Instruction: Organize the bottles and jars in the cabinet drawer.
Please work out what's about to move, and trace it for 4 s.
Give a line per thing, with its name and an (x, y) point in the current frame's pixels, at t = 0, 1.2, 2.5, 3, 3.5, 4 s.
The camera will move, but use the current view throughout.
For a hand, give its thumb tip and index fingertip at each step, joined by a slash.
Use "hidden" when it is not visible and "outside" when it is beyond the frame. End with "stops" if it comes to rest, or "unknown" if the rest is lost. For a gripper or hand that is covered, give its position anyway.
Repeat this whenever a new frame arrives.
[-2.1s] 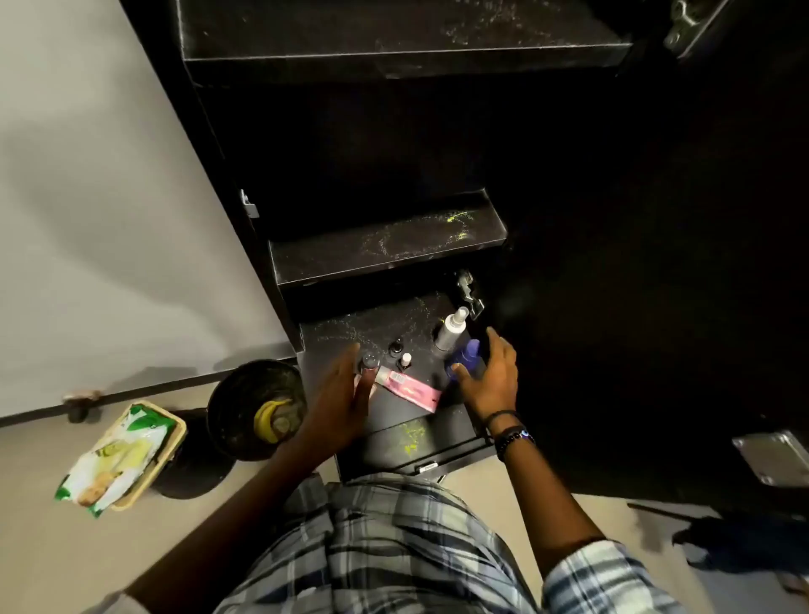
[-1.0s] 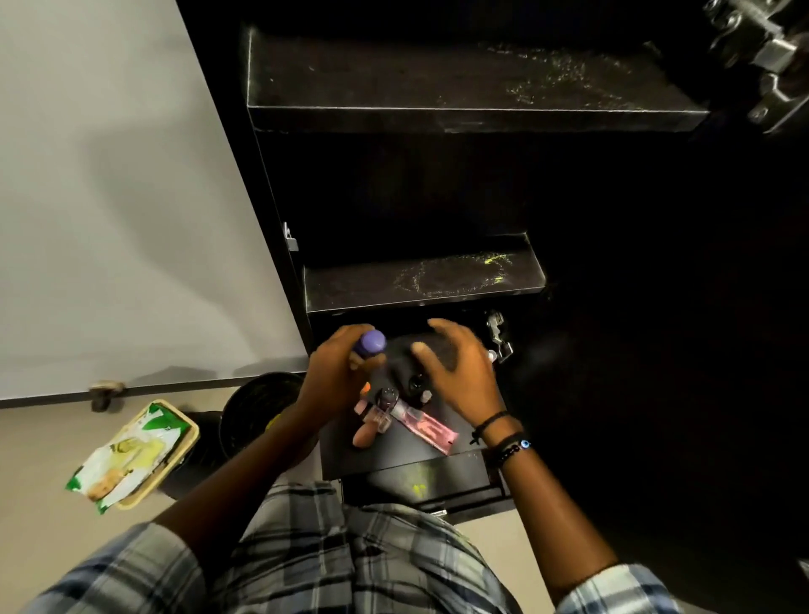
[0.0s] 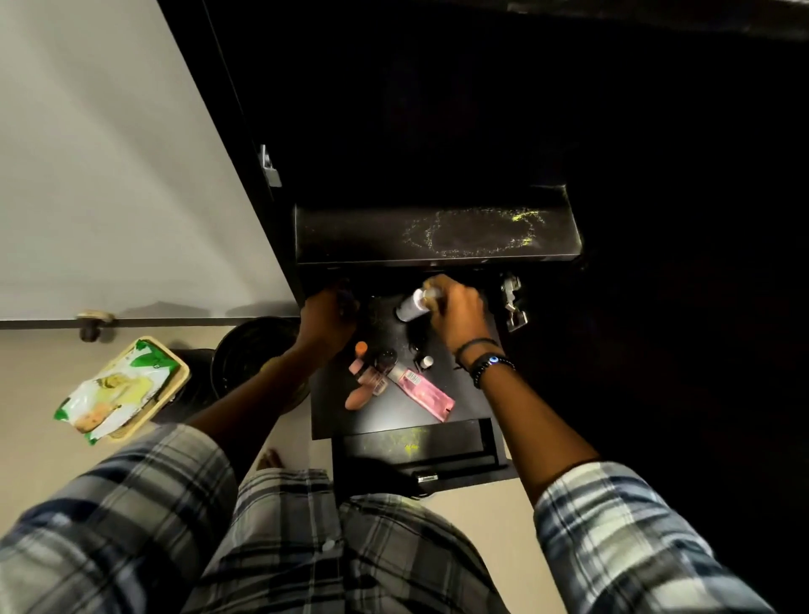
white spray bottle: (415, 305) (378, 286) stops
small white-capped bottle: (425, 362) (425, 362) (425, 362) (425, 362) (426, 354) (383, 336)
small black-capped bottle: (416, 351) (418, 344) (361, 331) (353, 340) stops
left hand: (353, 307)/(351, 291) (351, 360)/(350, 320) (317, 370)/(320, 339) (322, 382)/(323, 350) (334, 389)/(325, 361) (369, 393)/(360, 376)
right hand: (436, 303)/(427, 287) (417, 348)/(418, 337) (367, 323)/(359, 325) (422, 322)/(413, 316) (430, 357)/(419, 353) (389, 336)/(379, 335)

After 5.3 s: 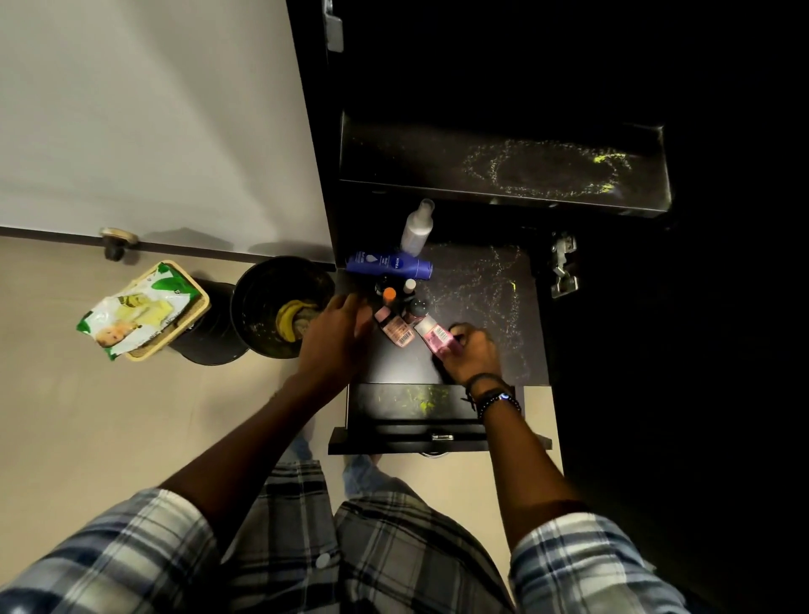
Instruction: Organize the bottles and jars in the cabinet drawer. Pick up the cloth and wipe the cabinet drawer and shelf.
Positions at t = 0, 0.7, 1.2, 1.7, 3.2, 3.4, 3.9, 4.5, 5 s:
pink tube: (437, 337) (390, 349) stops
yellow wipe cloth: (142, 309) (142, 309) (142, 309) (142, 309) (172, 330) (257, 336) (449, 327) (495, 300) (513, 263)
left hand: (376, 325)/(365, 296) (360, 347)/(340, 293) (258, 364)/(249, 315) (107, 370)/(81, 346) (121, 338)/(117, 312) (228, 353)/(218, 311) (447, 338)/(460, 316) (530, 221)/(574, 199) (516, 217)/(569, 189)
right hand: (429, 351)/(444, 342) (389, 357)/(401, 359) (299, 389)/(298, 395) (165, 344)/(139, 327) (157, 342)/(156, 315) (251, 358)/(249, 323) (458, 355)/(461, 341) (518, 316)/(512, 297) (490, 271)/(519, 257)

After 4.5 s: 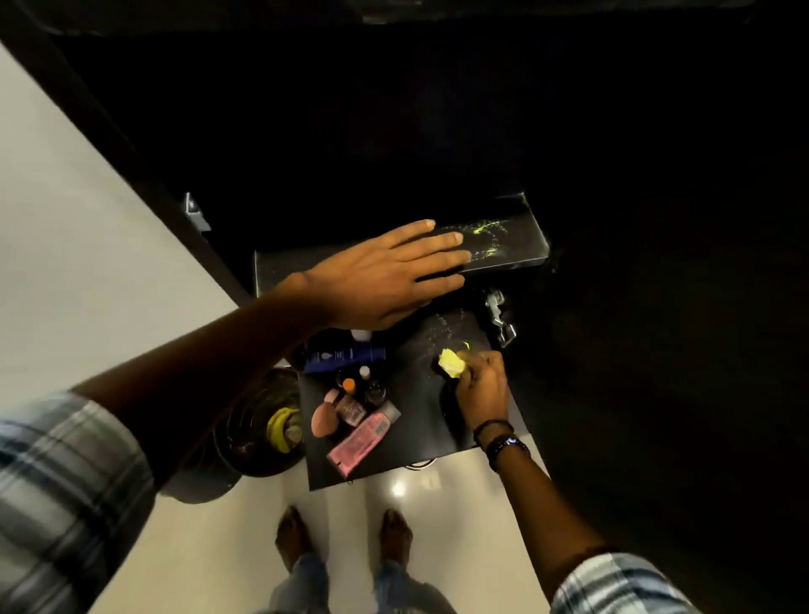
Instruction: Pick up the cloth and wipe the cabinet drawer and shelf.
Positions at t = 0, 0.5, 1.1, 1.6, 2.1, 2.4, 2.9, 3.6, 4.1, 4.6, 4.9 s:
yellow wipe cloth: (451, 363) (461, 323) (469, 340) (474, 403) (464, 343) (465, 367) (420, 383) (413, 347) (492, 401) (476, 388) (462, 325)
right hand: (471, 374)/(461, 358) (438, 338)/(463, 318) (452, 383)/(471, 373) (459, 420)/(465, 428) (450, 359)/(463, 343) (458, 384)/(465, 379) (415, 409)/(415, 386) (410, 372)/(414, 348) (486, 440)/(491, 403) (456, 407)/(467, 399) (446, 339)/(459, 321)

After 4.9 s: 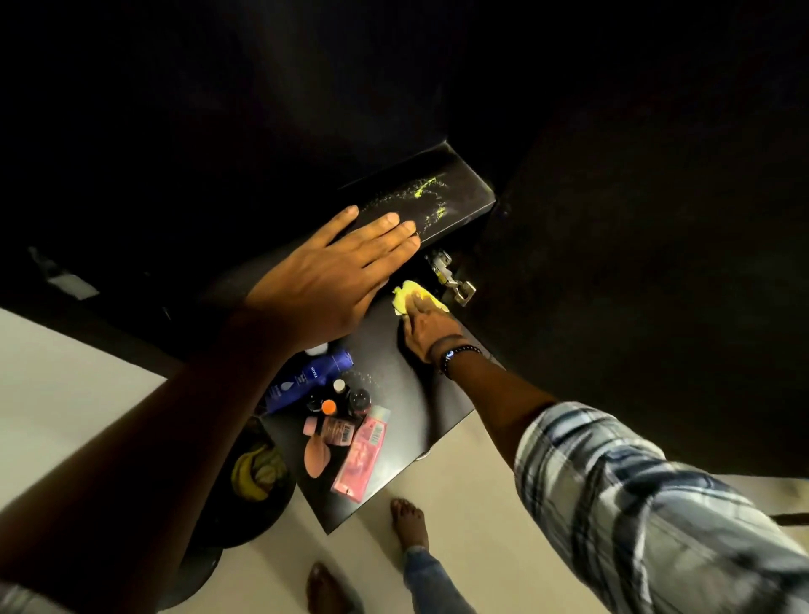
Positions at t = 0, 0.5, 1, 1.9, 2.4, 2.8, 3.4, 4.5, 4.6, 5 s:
yellow wipe cloth: (415, 299) (417, 291) (400, 365) (431, 313) (417, 333) (390, 296) (404, 277) (439, 319) (424, 334) (471, 368)
right hand: (406, 318)/(410, 296) (413, 314)/(421, 286) (405, 393)/(394, 373) (435, 342)/(426, 308) (421, 361)/(409, 335) (378, 318)/(368, 290) (386, 306)/(379, 286) (436, 346)/(434, 317) (422, 369)/(419, 337) (473, 406)/(463, 376)

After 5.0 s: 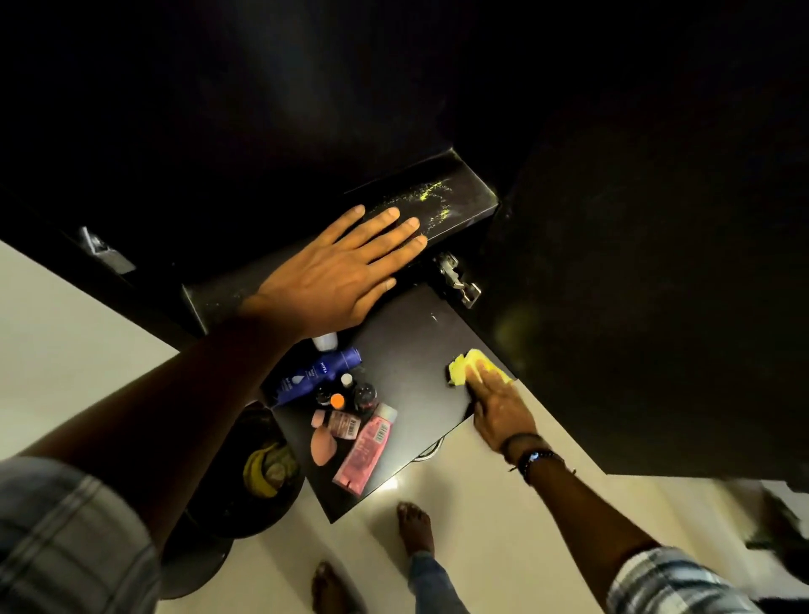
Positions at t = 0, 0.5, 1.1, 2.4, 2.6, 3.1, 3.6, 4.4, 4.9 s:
yellow wipe cloth: (474, 367) (423, 407) (424, 402) (393, 336) (367, 343) (438, 401) (367, 219) (326, 226) (326, 226)
left hand: (392, 279)/(417, 231) (390, 279)/(418, 234) (390, 278)/(414, 233) (384, 271)/(409, 226) (387, 272)/(412, 227) (386, 266)/(403, 217) (291, 293)/(279, 245) (332, 433)/(307, 397) (330, 442)/(323, 420)
right hand: (475, 404)/(467, 375) (431, 452)/(417, 420) (429, 449)/(421, 420) (408, 364)/(399, 341) (377, 365)/(371, 353) (461, 416)/(451, 404) (406, 247)/(381, 231) (350, 411)/(350, 365) (337, 404)/(330, 385)

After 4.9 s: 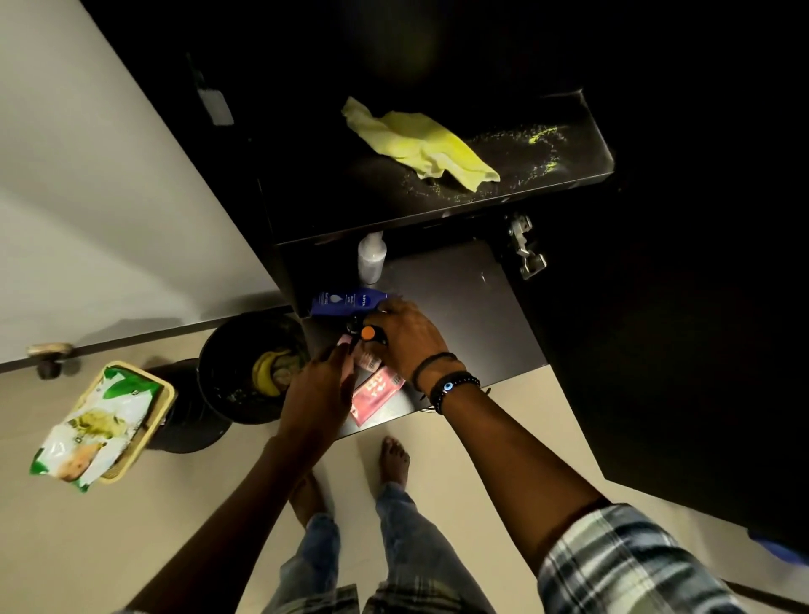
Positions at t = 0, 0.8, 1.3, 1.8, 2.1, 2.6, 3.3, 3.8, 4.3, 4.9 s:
pink tube: (377, 394) (377, 394) (377, 394) (377, 394) (377, 394) (377, 394) (377, 394) (384, 387) (407, 379) (463, 344)
peach makeup sponge: hidden hidden hidden (450, 310) (488, 286) (500, 282) (490, 286) stops
orange lip balm stick: (368, 333) (372, 322) (377, 312) (510, 294) (525, 306) (509, 303) (494, 312) stops
small white-capped bottle: hidden hidden hidden (496, 307) (510, 313) stops
small dark-lidded jar: (396, 336) (396, 336) (396, 336) (396, 336) (396, 336) (396, 336) (396, 336) (396, 336) (453, 332) (532, 335)
left hand: (354, 371)/(351, 348) (352, 374)/(354, 356) (358, 384)/(360, 360) (465, 315)/(459, 293) (497, 291)/(494, 275) (511, 277)/(505, 274) (481, 327)/(486, 287) (386, 421)/(365, 378) (405, 406)/(383, 362) (469, 362)/(436, 341)
right hand: (369, 336)/(366, 316) (370, 315)/(369, 309) (380, 306)/(376, 309) (512, 302)/(507, 290) (533, 309)/(523, 301) (524, 304)/(516, 306) (511, 336)/(520, 306) (396, 367)/(418, 319) (434, 339)/(446, 319) (515, 341)/(534, 323)

